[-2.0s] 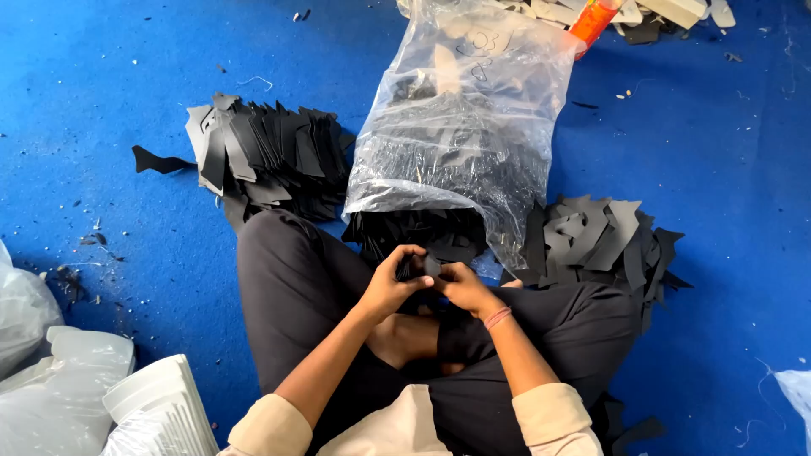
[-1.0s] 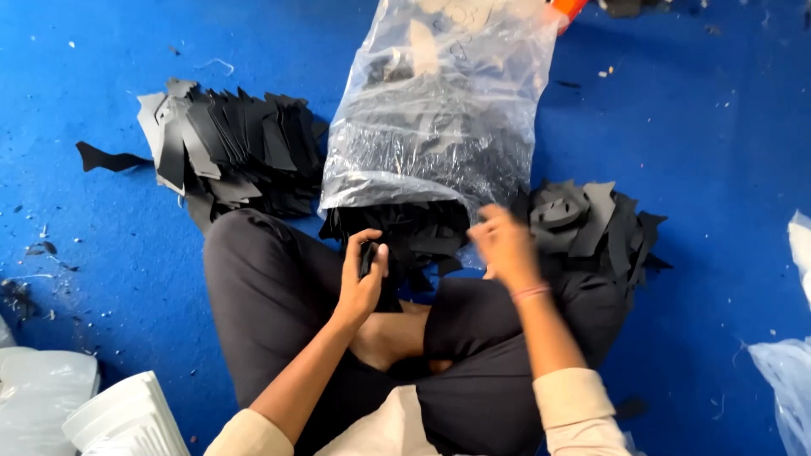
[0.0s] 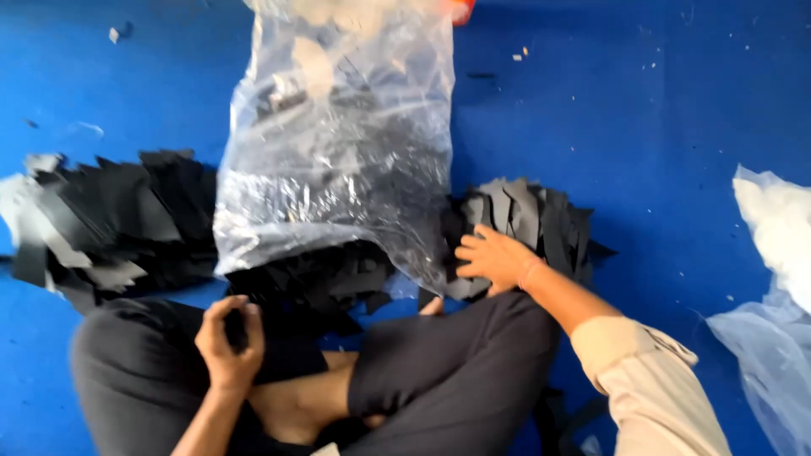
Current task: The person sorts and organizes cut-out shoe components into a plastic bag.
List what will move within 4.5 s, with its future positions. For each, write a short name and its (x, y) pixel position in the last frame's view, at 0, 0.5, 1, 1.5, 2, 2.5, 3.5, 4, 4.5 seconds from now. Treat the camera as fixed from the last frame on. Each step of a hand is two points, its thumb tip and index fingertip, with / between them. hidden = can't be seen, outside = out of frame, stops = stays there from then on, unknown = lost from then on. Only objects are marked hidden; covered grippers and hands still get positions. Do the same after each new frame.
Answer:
small stack of black cut-outs: (236, 329) (238, 347) (218, 314) (221, 318) (231, 316) (247, 313) (252, 294) (284, 329) (279, 326)
loose heap of black cut-outs: (522, 238) (541, 213) (539, 224) stops
clear plastic bag of black cut-outs: (340, 152) (340, 152) (340, 152) (299, 159) (338, 129) (347, 125) (314, 160) (314, 160) (330, 141)
left hand: (249, 308)/(235, 302) (246, 324)/(229, 320) (226, 294)/(210, 289) (228, 299)/(215, 294) (248, 298)/(235, 291) (262, 298)/(247, 289) (271, 283)/(255, 271) (299, 318)/(290, 301) (320, 203)/(328, 176)
right hand: (491, 298)/(459, 272) (529, 263)/(492, 234) (269, 309)/(271, 270) (335, 236)/(362, 183) (360, 199)/(379, 126) (382, 163)/(377, 146) (349, 339)/(330, 273) (358, 313)/(330, 247) (353, 289)/(365, 262)

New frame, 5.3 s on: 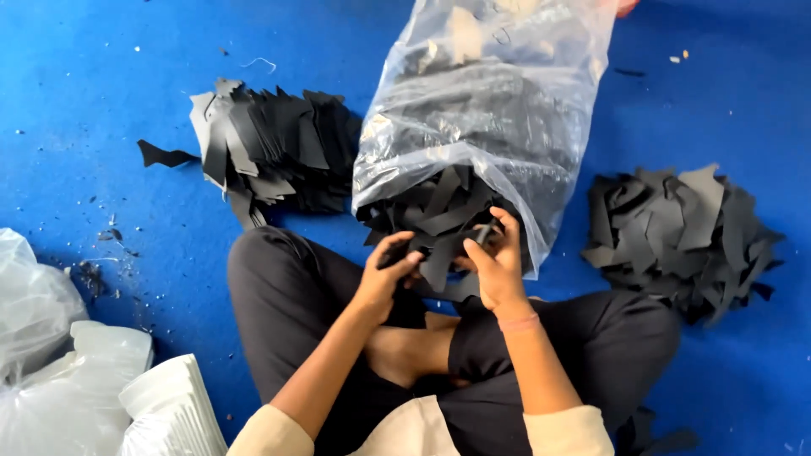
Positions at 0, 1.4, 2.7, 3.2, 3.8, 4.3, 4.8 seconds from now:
small stack of black cut-outs: (394, 257) (413, 264) (400, 267) (409, 276) (415, 289) (414, 291) (390, 253)
black cut-out piece: (482, 234) (467, 253) (708, 191) hidden hidden hidden hidden
left hand: (416, 258)/(413, 237) (444, 279)/(435, 247) (392, 258)/(416, 235) (366, 254)/(422, 228) (386, 262)/(432, 258) (405, 271)/(442, 258) (406, 239)/(402, 238)
right hand: (468, 241)/(487, 216) (454, 255)/(455, 249) (667, 214)/(685, 193) (698, 220)/(726, 212) (475, 290)/(469, 245) (475, 298)/(461, 286) (484, 269)/(485, 246)

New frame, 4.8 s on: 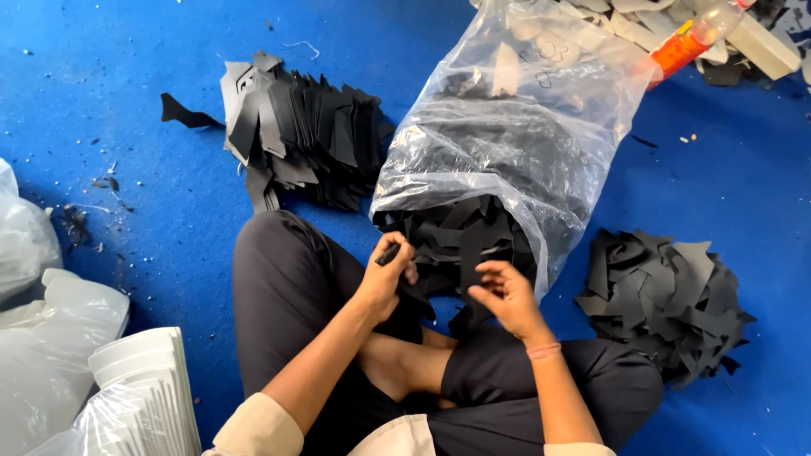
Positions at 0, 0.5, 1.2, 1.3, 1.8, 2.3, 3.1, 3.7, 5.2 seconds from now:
small stack of black cut-outs: (390, 257) (378, 261) (420, 278) (419, 279) (416, 283) (404, 259) (397, 261) (412, 270) (404, 262)
black cut-out piece: hidden (459, 311) (446, 290) (448, 293) (533, 263) hidden hidden hidden hidden
black cut-out piece: hidden hidden hidden hidden hidden hidden (455, 270) (457, 272) (665, 235)
left hand: (410, 247)/(404, 246) (385, 240)/(392, 239) (445, 290)/(442, 279) (445, 287)/(438, 280) (422, 271)/(422, 264) (403, 247)/(413, 233) (405, 246)/(412, 243) (441, 281)/(433, 263) (425, 260)/(423, 251)
right hand: (474, 292)/(478, 269) (456, 302)/(459, 277) (450, 289)/(440, 275) (451, 289)/(442, 278) (546, 271)/(556, 258) (538, 271)/(522, 263) (463, 288)/(476, 269) (439, 293)/(434, 306) (635, 256)/(649, 240)

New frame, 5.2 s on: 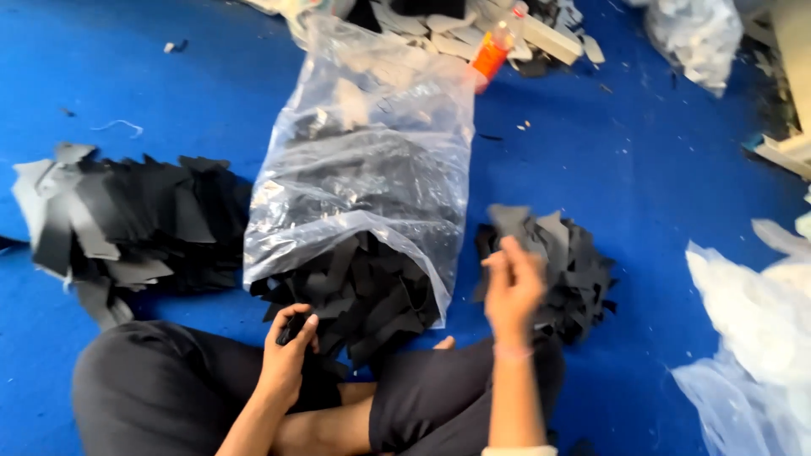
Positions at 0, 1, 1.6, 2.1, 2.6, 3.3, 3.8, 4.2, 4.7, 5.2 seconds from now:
small stack of black cut-outs: (293, 329) (297, 326) (304, 325) (299, 323) (298, 323) (293, 324) (312, 337) (320, 337) (308, 328) (300, 332)
black cut-out piece: hidden (406, 292) (435, 287) (541, 225) hidden hidden hidden hidden hidden hidden
black cut-out piece: hidden hidden hidden hidden hidden (412, 286) (353, 330) (354, 318) (460, 267) hidden
left hand: (315, 320)/(311, 310) (320, 318)/(313, 299) (332, 328)/(320, 303) (328, 322)/(315, 301) (321, 313)/(310, 304) (314, 315)/(307, 303) (340, 336)/(329, 311) (346, 341)/(335, 311) (314, 338)/(311, 302) (279, 304)/(293, 297)
right hand: (495, 256)/(501, 239) (406, 292)/(403, 292) (416, 290)/(421, 273) (550, 238)/(570, 249) (409, 287)/(412, 283) (413, 286)/(412, 275) (360, 344)/(345, 314) (354, 332)/(356, 292) (476, 256)/(485, 240) (394, 291)/(393, 273)

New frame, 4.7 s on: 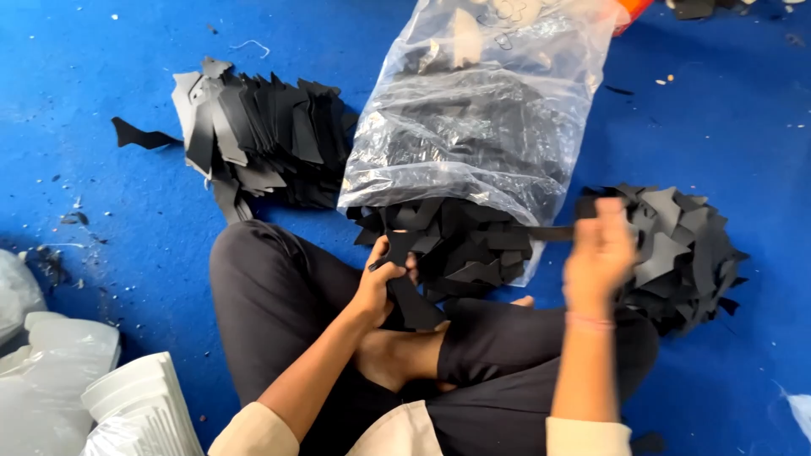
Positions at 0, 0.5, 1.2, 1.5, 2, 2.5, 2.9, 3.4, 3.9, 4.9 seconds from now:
small stack of black cut-outs: (398, 260) (390, 262) (383, 253) (381, 252) (373, 243) (365, 240) (371, 244) (353, 244) (364, 246) (378, 244)
left hand: (403, 270)/(404, 236) (375, 232)/(388, 228) (403, 253)/(397, 234) (406, 251)/(394, 234) (397, 244)/(385, 221) (377, 229)/(372, 217) (393, 238)/(379, 221) (371, 235)/(360, 221) (380, 237)/(374, 223) (399, 249)/(387, 223)
right hand: (586, 219)/(601, 203) (487, 241)/(488, 223) (438, 274)/(461, 264) (453, 274)/(462, 242) (420, 289)/(405, 271) (425, 221)/(407, 201) (407, 227)/(407, 215) (391, 265)/(381, 254) (429, 236)/(462, 204) (416, 271)/(416, 251)

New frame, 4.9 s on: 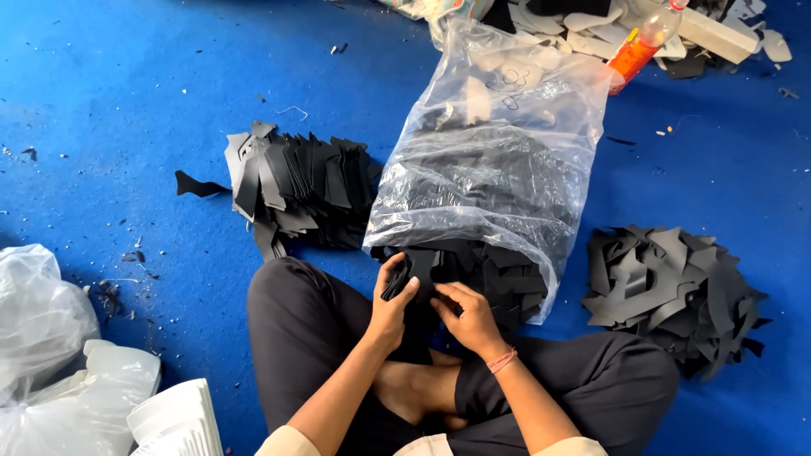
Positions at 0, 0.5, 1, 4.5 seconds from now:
small stack of black cut-outs: (397, 279) (405, 285) (400, 291) (420, 304)
left hand: (417, 282)/(405, 259) (424, 287)/(419, 264) (412, 285)/(412, 279) (425, 291)/(420, 278)

